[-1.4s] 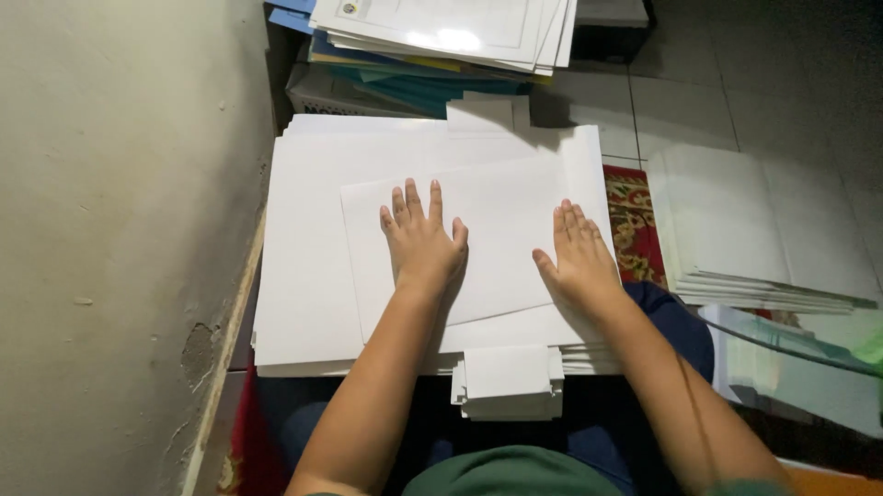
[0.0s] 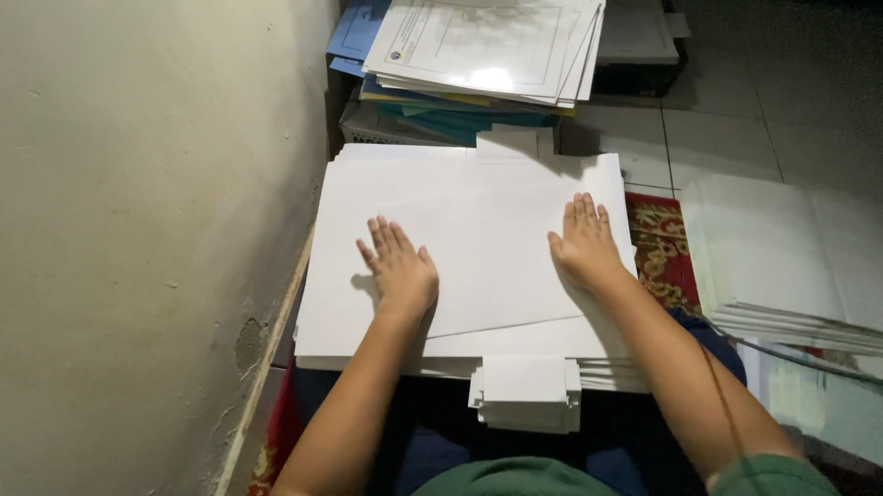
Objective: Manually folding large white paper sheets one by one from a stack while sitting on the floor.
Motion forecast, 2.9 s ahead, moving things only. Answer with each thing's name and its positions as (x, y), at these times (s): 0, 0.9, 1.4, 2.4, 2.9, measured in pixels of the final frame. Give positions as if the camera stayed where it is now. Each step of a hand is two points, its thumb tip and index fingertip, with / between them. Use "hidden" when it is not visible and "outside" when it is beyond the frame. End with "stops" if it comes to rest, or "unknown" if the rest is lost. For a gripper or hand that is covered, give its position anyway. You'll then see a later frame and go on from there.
left hand: (424, 251)/(392, 228) (405, 259)/(382, 233) (430, 248)/(421, 218) (445, 298)/(439, 264) (443, 229)/(439, 204)
right hand: (548, 235)/(570, 205) (566, 254)/(590, 218) (522, 259)/(552, 225) (520, 293)/(551, 253) (479, 253)/(491, 215)

